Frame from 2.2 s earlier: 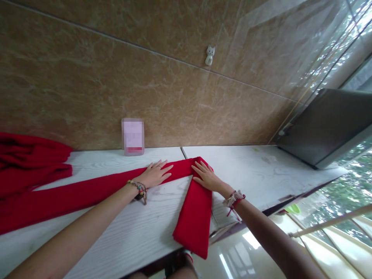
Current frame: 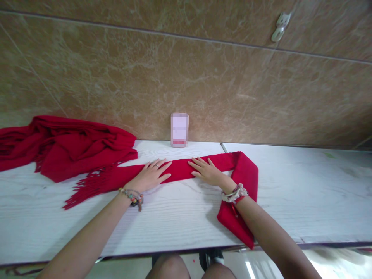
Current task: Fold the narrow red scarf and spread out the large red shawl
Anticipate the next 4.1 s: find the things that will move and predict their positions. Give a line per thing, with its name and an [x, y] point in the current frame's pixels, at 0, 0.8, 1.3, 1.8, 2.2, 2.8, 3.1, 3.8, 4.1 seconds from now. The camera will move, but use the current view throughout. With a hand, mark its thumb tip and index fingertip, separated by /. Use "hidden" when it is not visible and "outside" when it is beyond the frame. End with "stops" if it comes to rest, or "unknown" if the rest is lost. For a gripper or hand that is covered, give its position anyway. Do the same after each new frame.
narrow red fringed scarf: [179, 169] [178, 169] [177, 169] [176, 169] [175, 170] [195, 168] [194, 168] [199, 168] [202, 167]
left hand: [169, 175]/[171, 163] [169, 175]/[172, 163] [164, 177]/[166, 164] [134, 174]/[137, 164] [114, 168]/[115, 161] [161, 217]/[166, 221] [169, 205]/[174, 204] [200, 205]/[205, 190] [189, 189]/[196, 182]
right hand: [191, 173]/[187, 163] [188, 175]/[183, 164] [191, 171]/[188, 161] [191, 171]/[188, 162] [191, 172]/[188, 162] [197, 167]/[194, 160] [196, 166]/[191, 161] [199, 163]/[196, 165] [207, 164]/[202, 164]

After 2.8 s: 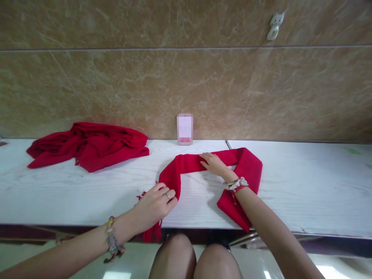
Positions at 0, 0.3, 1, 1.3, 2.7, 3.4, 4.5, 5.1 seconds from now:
narrow red fringed scarf: [198, 163] [197, 163] [202, 163] [204, 162] [220, 161] [228, 167] [230, 173] [237, 180]
left hand: [167, 200]/[172, 204] [175, 192]/[178, 192] [202, 194]/[207, 182] [192, 180]/[199, 174] [209, 176]/[216, 163] [223, 163]/[229, 155] [227, 179]/[227, 170] [220, 175]/[219, 171]
right hand: [201, 162]/[198, 157] [200, 162]/[195, 157] [203, 159]/[200, 161] [209, 159]/[205, 159] [254, 182]/[246, 184] [271, 172]/[265, 175] [254, 196]/[243, 183] [303, 201]/[290, 196]

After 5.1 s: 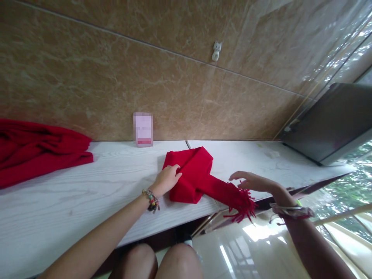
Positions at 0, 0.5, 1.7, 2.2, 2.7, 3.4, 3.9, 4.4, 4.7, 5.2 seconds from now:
narrow red fringed scarf: [195, 174] [182, 167] [169, 167] [176, 165] [192, 164] [188, 167] [187, 166] [190, 166] stops
left hand: [180, 173]/[180, 169] [154, 159]/[156, 148] [160, 161]/[159, 149] [166, 186]/[175, 167] [183, 180]/[189, 170] [176, 176]/[182, 177] [172, 158]/[176, 153] [175, 151]/[167, 147] [174, 155]/[162, 148] [183, 162]/[179, 152]
right hand: [236, 182]/[230, 180] [191, 174]/[190, 169] [188, 155]/[189, 155] unknown

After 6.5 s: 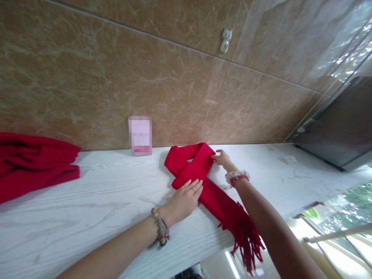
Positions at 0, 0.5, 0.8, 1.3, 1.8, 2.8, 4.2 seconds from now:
left hand: [195, 196]/[204, 188] [196, 196]/[209, 188] [194, 193]/[210, 184] [180, 174]/[180, 169] [175, 176]/[187, 166] [172, 180]/[182, 176] [183, 199]/[191, 185]
right hand: [211, 158]/[215, 152] [214, 158]/[212, 152] [215, 156]/[212, 151] [201, 158]/[201, 151] [206, 181]/[193, 176] [208, 174]/[196, 167] [224, 217]/[221, 197]

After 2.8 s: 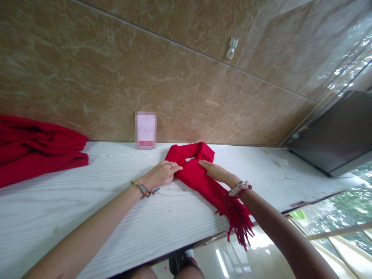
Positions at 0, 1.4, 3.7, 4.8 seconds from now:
left hand: [173, 173]/[183, 170] [183, 190]/[191, 178] [188, 182]/[190, 175] [178, 165]/[174, 155]
right hand: [207, 170]/[195, 163] [219, 208]/[217, 191] unknown

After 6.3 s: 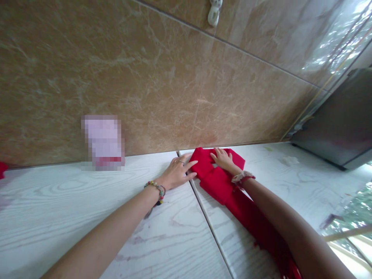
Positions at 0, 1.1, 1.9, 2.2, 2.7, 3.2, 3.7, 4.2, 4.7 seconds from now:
left hand: [196, 174]/[198, 162] [193, 160]/[190, 152] [196, 159]/[196, 159] [195, 161]/[195, 157] [192, 161]/[194, 154] [173, 197]/[176, 181] [80, 221]/[96, 199] [59, 219]/[77, 199] [34, 218]/[57, 201]
right hand: [212, 153]/[213, 147] [217, 147]/[217, 147] [203, 159]/[198, 157] [211, 147]/[207, 142] [215, 148]/[214, 143] [212, 177]/[212, 168] [122, 202]/[126, 187] [92, 208]/[93, 195] [92, 213]/[93, 200]

